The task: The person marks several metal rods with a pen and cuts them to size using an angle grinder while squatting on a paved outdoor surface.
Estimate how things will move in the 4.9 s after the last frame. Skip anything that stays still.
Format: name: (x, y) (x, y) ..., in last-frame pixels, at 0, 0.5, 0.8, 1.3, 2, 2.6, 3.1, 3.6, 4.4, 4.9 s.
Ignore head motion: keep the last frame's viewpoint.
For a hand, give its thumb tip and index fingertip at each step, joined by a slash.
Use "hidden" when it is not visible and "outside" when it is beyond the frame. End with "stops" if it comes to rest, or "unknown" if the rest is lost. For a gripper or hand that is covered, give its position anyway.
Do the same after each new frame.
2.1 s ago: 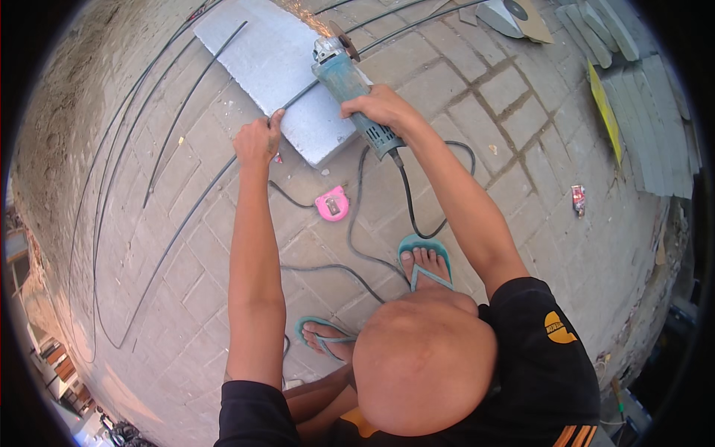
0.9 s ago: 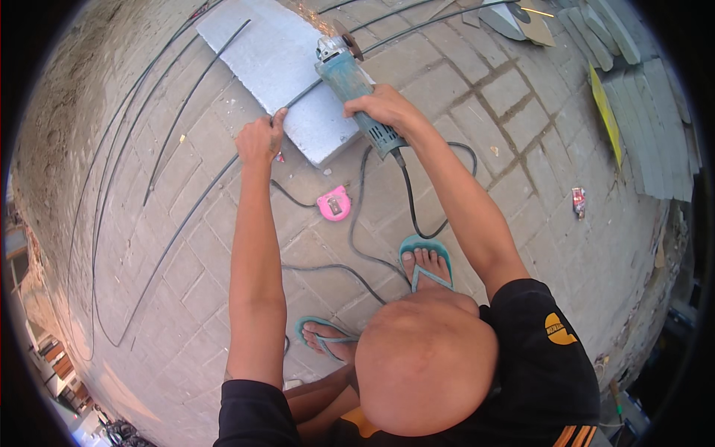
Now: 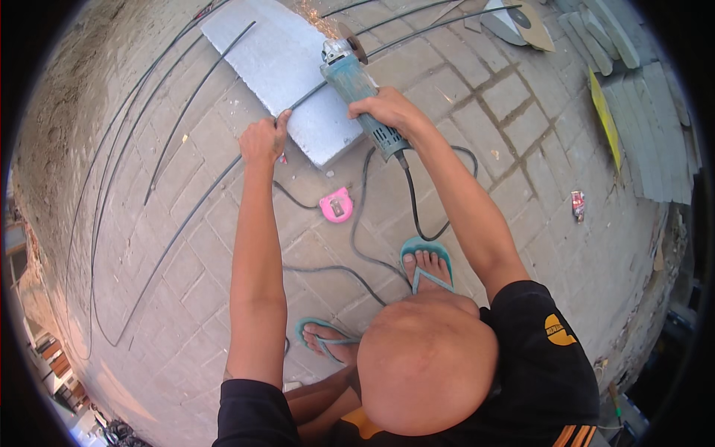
teal angle grinder: (359, 94) (358, 94) (386, 69) (462, 24) outside (517, 23) (523, 38) (508, 22) (528, 36) (527, 26)
long U-bent steel rod: (219, 182) (219, 181) (217, 185) (181, 210) stops
long curved steel rod: (132, 130) (132, 130) (132, 130) (132, 130) (132, 130) (151, 97) (124, 107) (151, 129) (141, 200) (156, 196)
left hand: (289, 112)/(273, 130) (287, 113)/(271, 133) (293, 113)/(277, 133) (191, 187)/(184, 188) (150, 129)/(149, 122) (174, 81)/(167, 79) (151, 76)/(146, 81) (191, 100)/(181, 104) (139, 228)/(127, 216) (143, 210)/(140, 211)
right hand: (352, 114)/(365, 115) (351, 114)/(362, 113) (378, 89)/(384, 91) (462, 42)/(465, 45) outside/(448, 10) (515, 34)/(521, 42) (521, 52)/(526, 60) (504, 37)/(506, 44) (523, 46)/(517, 60) (523, 35)/(521, 45)

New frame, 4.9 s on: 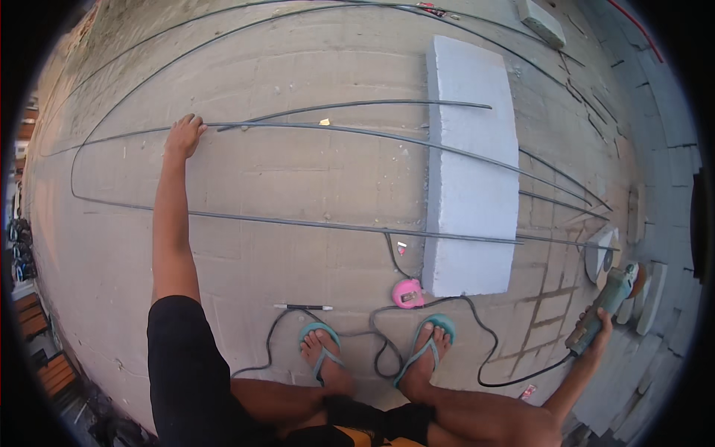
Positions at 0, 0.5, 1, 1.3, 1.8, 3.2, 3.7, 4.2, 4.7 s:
teal angle grinder: (607, 304) (601, 297) (605, 299) (604, 293) (597, 284) (600, 280) (593, 369) (577, 380) (579, 350)
long U-bent steel rod: (263, 220) (263, 220) (263, 220) (263, 220) (263, 220) (263, 220) (295, 261) (313, 216) (304, 285)
long curved steel rod: (229, 125) (273, 138) (298, 115) (228, 114) (283, 124) (395, 58) stops
left hand: (205, 126)/(200, 122) (203, 136)/(195, 136) (264, 115)/(249, 116) (309, 121)/(297, 112) (270, 129)/(261, 126) (315, 18)/(311, 4) (334, 29)/(332, 22) outside (347, 69)/(345, 65)
right hand: (600, 310)/(592, 306) (593, 306)/(585, 303) (597, 311)/(589, 305) (596, 300)/(585, 298) (590, 297)/(581, 295) (595, 287)/(584, 284) (590, 370)/(577, 373) (571, 382)/(559, 382) (569, 358)/(565, 354)

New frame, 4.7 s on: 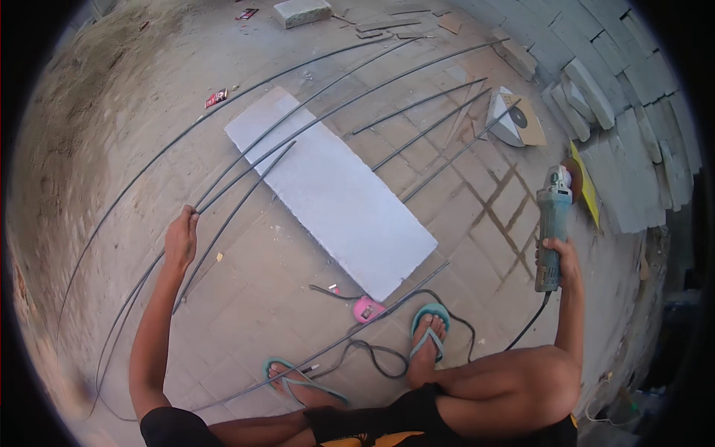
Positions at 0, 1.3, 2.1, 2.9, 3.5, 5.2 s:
teal angle grinder: (553, 223) (547, 196) (532, 180) (417, 167) (365, 160) (359, 156)
long U-bent steel rod: (276, 377) (298, 402) (293, 396) (246, 219) (264, 191) (262, 191)
left hand: (195, 215)/(193, 212) (356, 392)/(341, 378) (303, 252)/(300, 244) (295, 177)/(287, 175) (310, 148)/(296, 155) (313, 146)/(299, 150)
right hand: (547, 241)/(544, 237) (547, 206)/(534, 206) (530, 200)/(520, 197) (418, 190)/(418, 181) (363, 184)/(367, 169) (356, 175)/(363, 166)

